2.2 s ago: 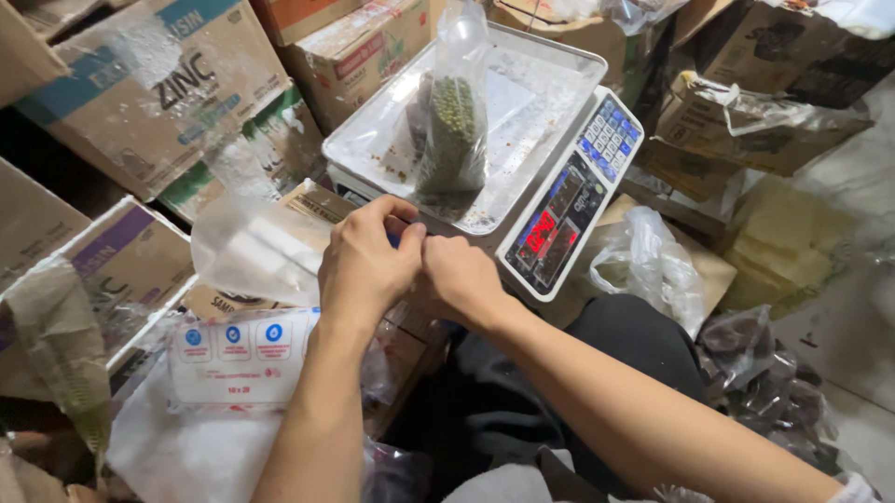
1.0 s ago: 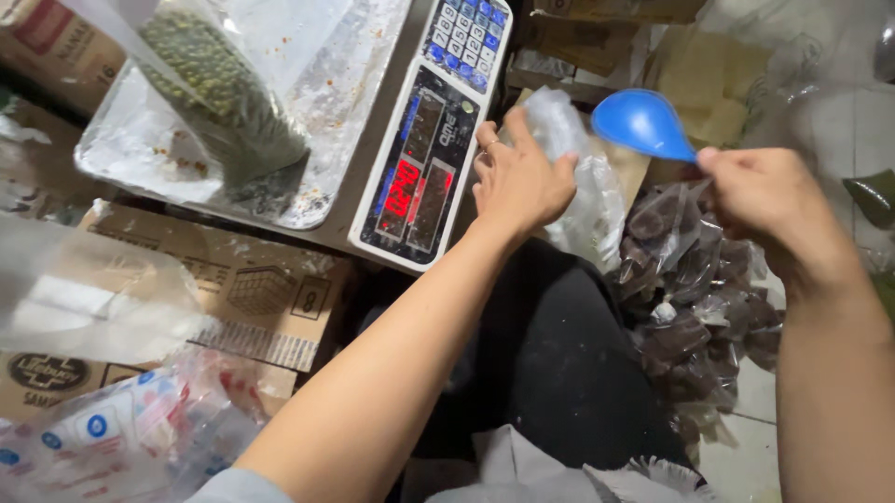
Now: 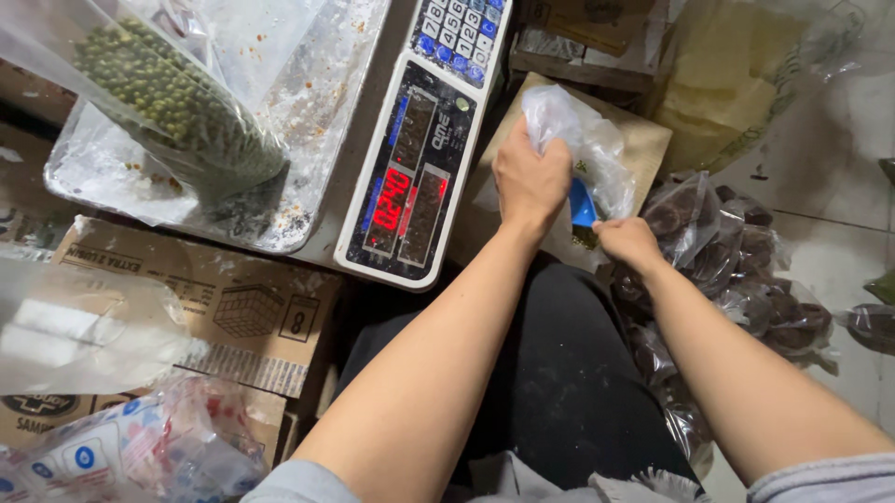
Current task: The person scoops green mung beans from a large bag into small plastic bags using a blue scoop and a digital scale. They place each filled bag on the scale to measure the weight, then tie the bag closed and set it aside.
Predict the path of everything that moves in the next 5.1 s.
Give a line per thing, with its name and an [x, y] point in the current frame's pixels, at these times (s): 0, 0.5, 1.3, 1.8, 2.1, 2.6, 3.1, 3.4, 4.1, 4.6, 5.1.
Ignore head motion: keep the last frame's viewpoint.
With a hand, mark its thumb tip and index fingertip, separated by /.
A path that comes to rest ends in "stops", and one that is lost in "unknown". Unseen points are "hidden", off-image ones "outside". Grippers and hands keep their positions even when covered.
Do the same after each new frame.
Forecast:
blue plastic scoop: [582, 204] [592, 203] [568, 255] hidden outside outside outside [99, 97] [146, 458] outside outside
small clear bag of mung beans: [175, 105] [175, 105] [175, 105] [175, 105] [168, 102] [146, 141] [20, 246] [20, 246] [20, 246] [20, 246] [83, 205]
large white plastic bag of mung beans: [580, 161] [552, 180] stops
left hand: [553, 136]/[546, 116] [558, 169]/[474, 129] [443, 209]/[387, 166] outside outside outside outside outside outside outside outside
right hand: [596, 223]/[598, 228] [622, 220]/[618, 240] [666, 236]/[655, 250] outside outside outside outside [427, 11]/[472, 10] [292, 399]/[297, 376] [236, 374]/[214, 342] outside

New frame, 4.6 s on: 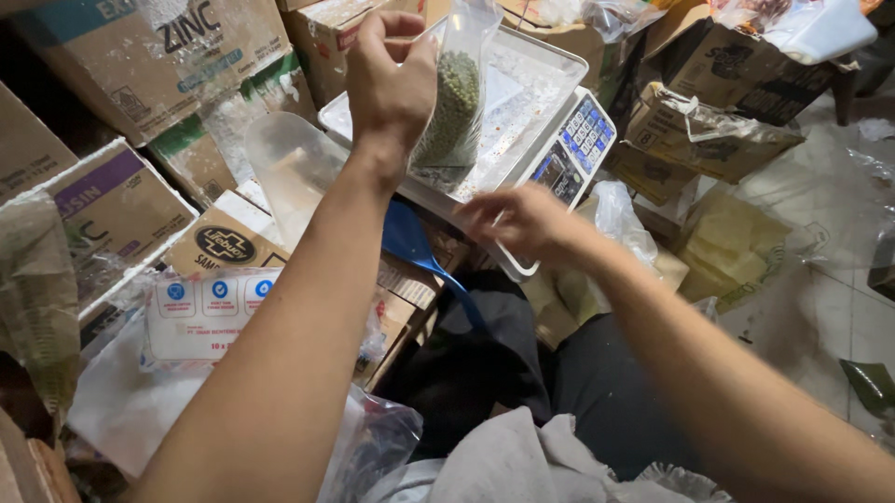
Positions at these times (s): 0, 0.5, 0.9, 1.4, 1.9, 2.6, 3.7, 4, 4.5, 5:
small clear bag of mung beans: [453, 101] [462, 94] [467, 71] [471, 95] [473, 90] [473, 80] [520, 80] stops
left hand: [428, 37]/[418, 31] outside outside [439, 12]/[431, 17] [496, 113]/[454, 57] [494, 110]/[446, 60] [522, 157]/[522, 151] [532, 167]/[535, 164] [534, 134]/[518, 139] outside/[466, 39]
right hand: [476, 224]/[460, 205] outside/[498, 12] outside [489, 3]/outside [466, 82]/[471, 66] [493, 10]/[491, 3] [693, 209]/[687, 204] [667, 252]/[658, 237] [657, 226]/[660, 212] [545, 27]/[544, 37]

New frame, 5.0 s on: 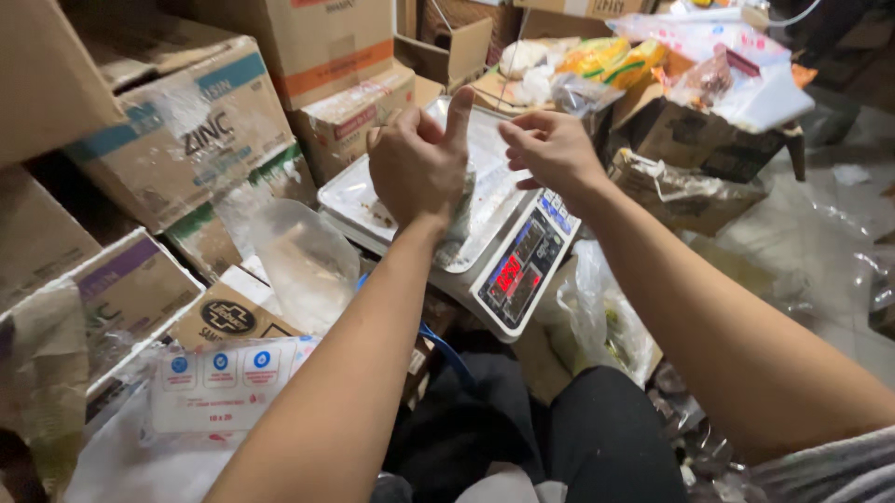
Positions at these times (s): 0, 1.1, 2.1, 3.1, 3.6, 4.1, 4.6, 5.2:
small clear bag of mung beans: [461, 203] [436, 196] [445, 186] [512, 181] [610, 341] [637, 379] [669, 433] [640, 496]
left hand: [472, 99]/[435, 148] [446, 120]/[436, 114] [465, 168]/[450, 145] [559, 175]/[543, 158] [637, 226]/[657, 252] [660, 273]/[668, 264] [676, 285]/[687, 315] [657, 394]/[646, 385]
right hand: [504, 131]/[506, 137] [453, 172]/[464, 137] [473, 158]/[451, 172] [555, 94]/[535, 112] [654, 171]/[623, 179] [695, 206]/[666, 224] [740, 225]/[701, 228] [693, 425]/[679, 393]

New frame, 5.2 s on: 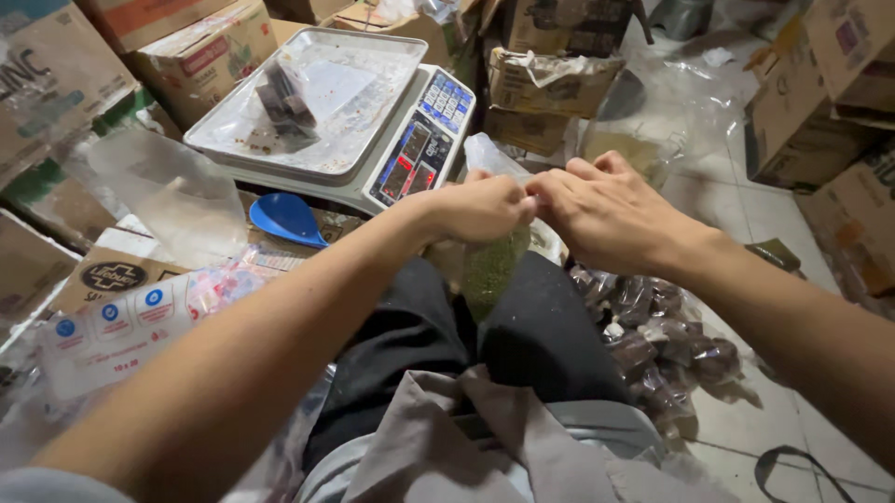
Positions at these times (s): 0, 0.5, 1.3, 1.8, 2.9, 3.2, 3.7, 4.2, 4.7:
small clear bag of mung beans: [492, 265] [527, 279] [553, 248] [547, 250] [581, 276] [581, 277] [579, 310] [569, 307] [573, 284]
left hand: [526, 212]/[522, 214] [548, 226]/[548, 214] [509, 210]/[508, 218] [534, 206]/[531, 206] [596, 218]/[594, 210] [587, 210]/[580, 211] [586, 238]/[589, 232] [575, 225]/[557, 182] [572, 218]/[559, 203]
right hand: [547, 214]/[535, 196] [602, 221]/[577, 227] [498, 250]/[488, 254] [529, 243]/[539, 224] [603, 201]/[597, 215] [601, 210]/[588, 212] [594, 232]/[591, 228] [584, 234]/[595, 232] [604, 228]/[594, 223]

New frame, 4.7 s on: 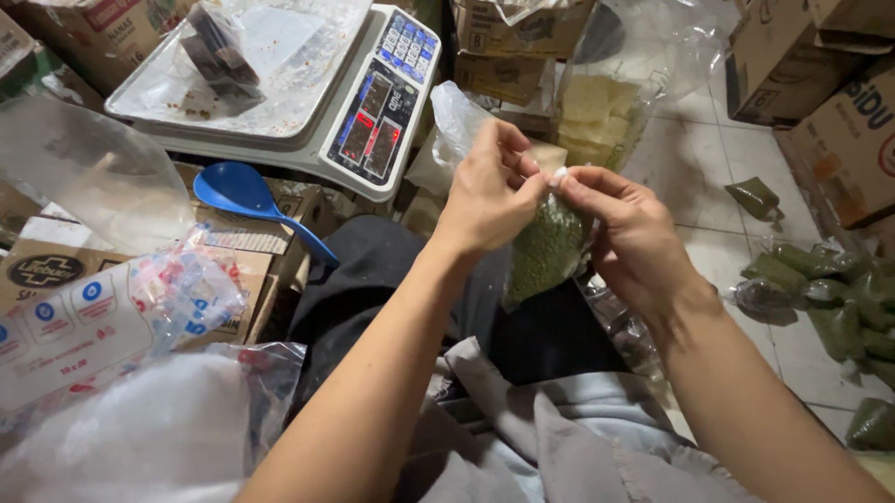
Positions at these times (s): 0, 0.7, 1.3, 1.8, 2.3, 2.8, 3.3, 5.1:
small clear bag of mung beans: [545, 245] [552, 244] [570, 227] [584, 212] [570, 209] [548, 234] [546, 244] hidden
left hand: [542, 173]/[528, 157] [575, 188]/[562, 186] [580, 171]/[569, 156] [573, 183]/[577, 122] [588, 195]/[584, 182] [552, 156]/[556, 156] [566, 135]/[567, 139] [826, 339]/[798, 346]
right hand: [576, 182]/[566, 177] [591, 201]/[584, 176] [575, 193]/[581, 180] [592, 171]/[586, 186] [599, 153]/[593, 173] [556, 222]/[538, 158] [535, 195]/[530, 187] outside

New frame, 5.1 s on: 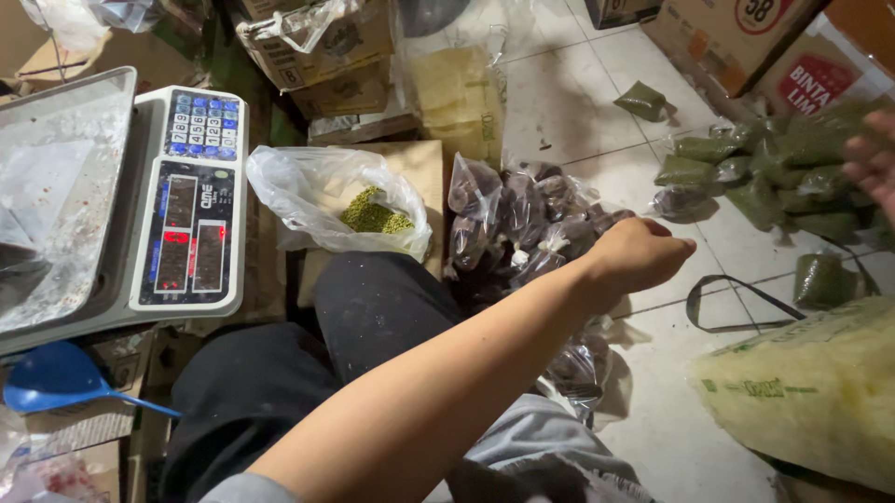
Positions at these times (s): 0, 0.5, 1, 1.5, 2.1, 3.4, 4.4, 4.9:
empty small clear plastic bag: hidden hidden hidden hidden hidden [63, 491] [84, 453] [29, 404]
left hand: [689, 246]/[674, 258] [650, 255]/[648, 261] [517, 202]/[511, 204] [262, 288]/[268, 286] outside [42, 472]/outside [77, 482]/outside [44, 472]/outside
right hand: [878, 143]/[867, 127] [756, 225]/[747, 215] [633, 229]/[622, 223] [445, 232]/[436, 226] [76, 471]/[72, 464] [64, 472]/[78, 453] [112, 414]/[122, 408] [66, 330]/[59, 309]

